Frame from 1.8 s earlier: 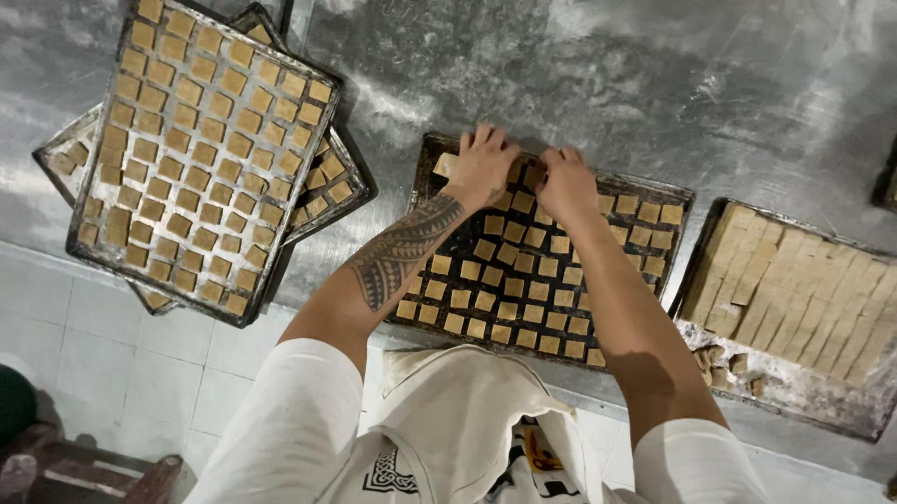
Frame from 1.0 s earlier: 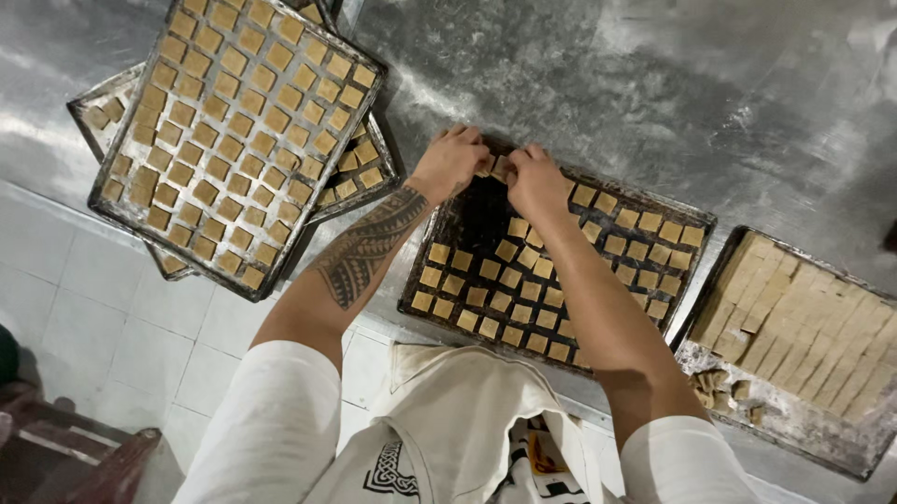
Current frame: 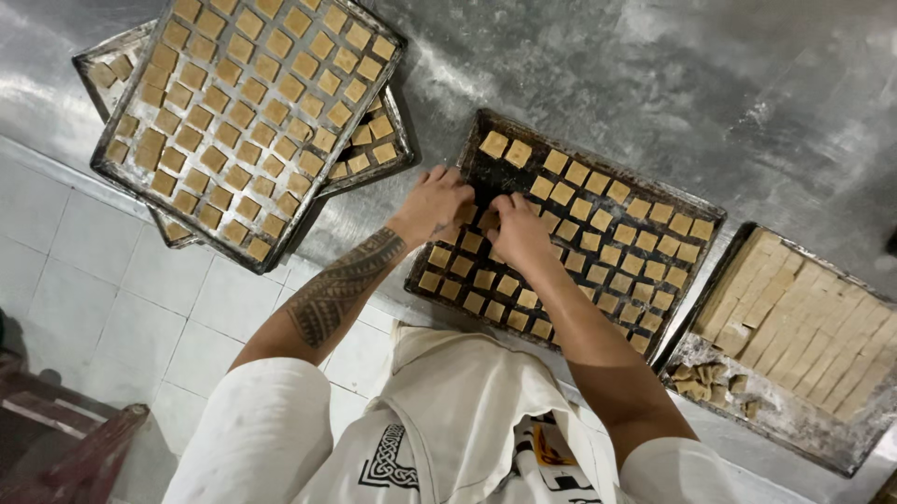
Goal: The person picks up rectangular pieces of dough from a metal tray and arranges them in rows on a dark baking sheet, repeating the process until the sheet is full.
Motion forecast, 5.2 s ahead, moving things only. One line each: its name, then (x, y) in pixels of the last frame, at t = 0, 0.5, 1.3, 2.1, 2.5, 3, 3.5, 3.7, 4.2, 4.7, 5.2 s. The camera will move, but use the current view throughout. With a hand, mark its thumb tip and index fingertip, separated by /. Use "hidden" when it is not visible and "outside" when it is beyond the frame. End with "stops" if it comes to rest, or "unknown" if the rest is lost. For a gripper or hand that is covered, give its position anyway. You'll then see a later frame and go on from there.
tan dough square: hidden hidden hidden hidden hidden hidden hidden (495, 170) (493, 164) (205, 97) (205, 97)
left hand: (449, 214)/(467, 197) (490, 169)/(499, 147) (481, 165)/(476, 161) (461, 189)/(481, 170) (496, 157)/(500, 146) (491, 173)/(473, 171) (497, 168)/(495, 161) (489, 171)/(482, 162) (472, 162)/(489, 144) (491, 162)/(497, 144) (403, 254)/(397, 248)
right hand: (491, 235)/(496, 208) (523, 174)/(529, 152) (526, 170)/(528, 166) (508, 208)/(517, 189) (527, 175)/(530, 157) (529, 178)/(533, 178) (522, 180)/(529, 178) (526, 180)/(531, 174) (524, 187)/(536, 167) (537, 187)/(553, 169) (639, 329)/(646, 325)

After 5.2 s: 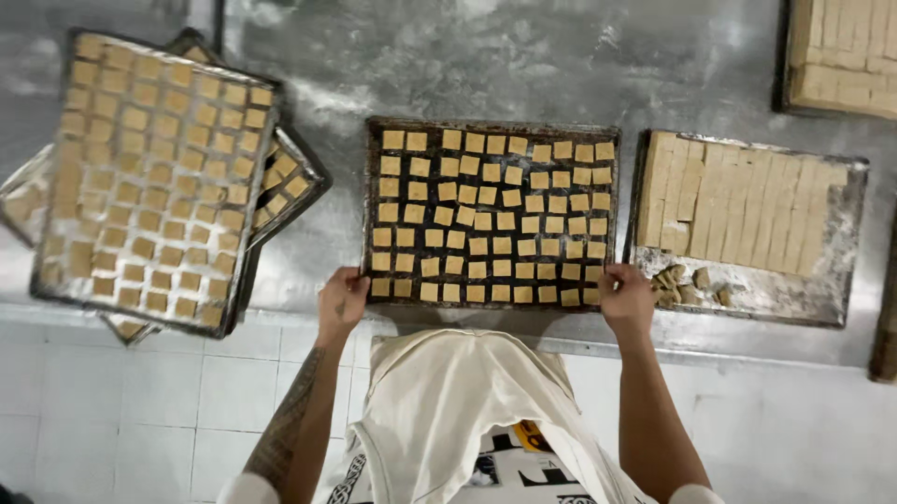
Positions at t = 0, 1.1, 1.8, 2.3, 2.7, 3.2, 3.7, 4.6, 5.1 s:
dark baking sheet with dough squares: (491, 216) (454, 203) (287, 172) (304, 163) (284, 135) (194, 135) stops
empty gray metal tray: hidden (457, 228) (457, 228) (457, 228) (457, 228) (457, 228) (480, 202) (441, 208) (466, 195)
left hand: (362, 277)/(356, 274) (348, 306)/(346, 278) (224, 293)/(210, 266) (238, 282)/(232, 256) (212, 273)/(193, 253) (227, 240)/(231, 234) (331, 225)/(317, 221) (309, 266)/(304, 273) (414, 254)/(390, 220)
right hand: (605, 274)/(612, 268) (546, 296)/(542, 287) (386, 193)/(387, 198) (420, 256)/(420, 243) (491, 296)/(488, 290) (549, 353)/(548, 346) (551, 303)/(564, 285) (697, 232)/(695, 217) (778, 194)/(780, 204)

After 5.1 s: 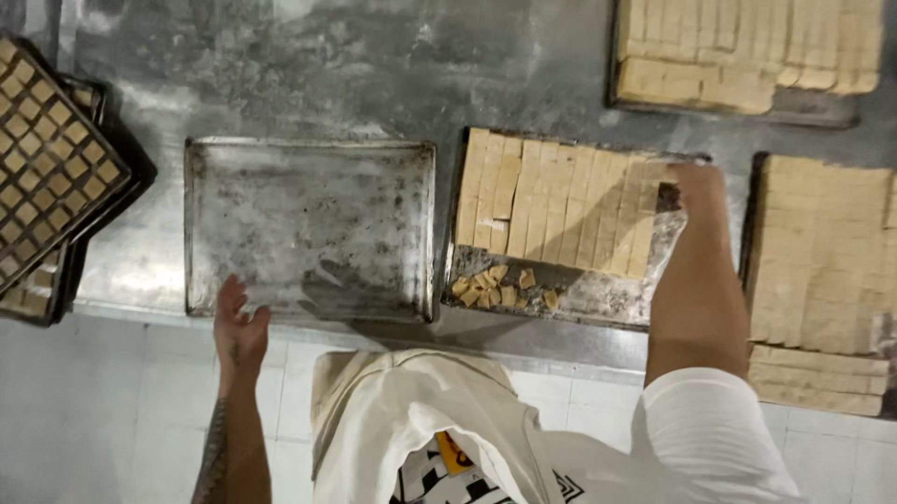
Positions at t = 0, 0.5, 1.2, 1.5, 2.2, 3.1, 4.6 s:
small stack of dough squares: hidden (655, 167) (602, 160) (389, 237) (417, 240) (393, 230) (368, 232)
thin dough square: hidden hidden hidden hidden (441, 263) (431, 291) (412, 285)
left hand: (264, 307)/(230, 274) (278, 308)/(260, 285) (280, 308)/(268, 288) (299, 294)/(290, 271) (363, 282)/(363, 264) (384, 234)/(381, 232) (399, 313)/(391, 293)
right hand: (671, 165)/(676, 175) (658, 165)/(660, 169) (601, 172)/(606, 166) (383, 244)/(392, 228) (444, 262)/(451, 254) (436, 292)/(441, 283) (424, 299)/(423, 284)

